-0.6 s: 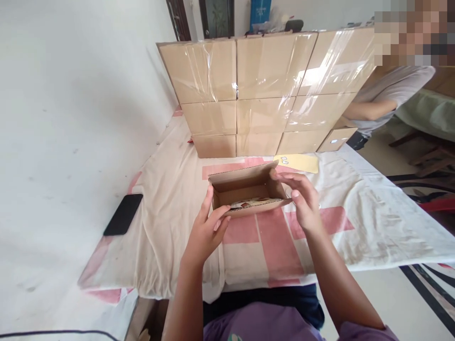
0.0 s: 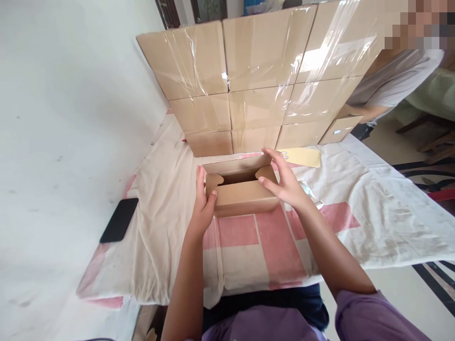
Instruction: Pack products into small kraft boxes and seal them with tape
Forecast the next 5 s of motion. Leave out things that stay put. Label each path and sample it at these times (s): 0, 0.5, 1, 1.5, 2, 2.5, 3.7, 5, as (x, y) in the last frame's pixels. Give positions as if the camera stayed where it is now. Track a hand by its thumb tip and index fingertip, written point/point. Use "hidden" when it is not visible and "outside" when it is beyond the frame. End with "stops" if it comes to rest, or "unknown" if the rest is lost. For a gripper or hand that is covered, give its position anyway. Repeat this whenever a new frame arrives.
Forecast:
white tape dispenser: (311, 194) (311, 194) (308, 199) (313, 200) (300, 203) (301, 204) stops
left hand: (213, 191)/(201, 169) (265, 202)/(255, 182) (262, 204)/(254, 183) stops
right hand: (260, 178)/(264, 151) (274, 190)/(267, 181) (313, 199)/(315, 204) (312, 196)/(316, 196) (309, 201)/(313, 206) (308, 204)/(316, 207) (314, 205)/(319, 210) (316, 206)/(314, 208)

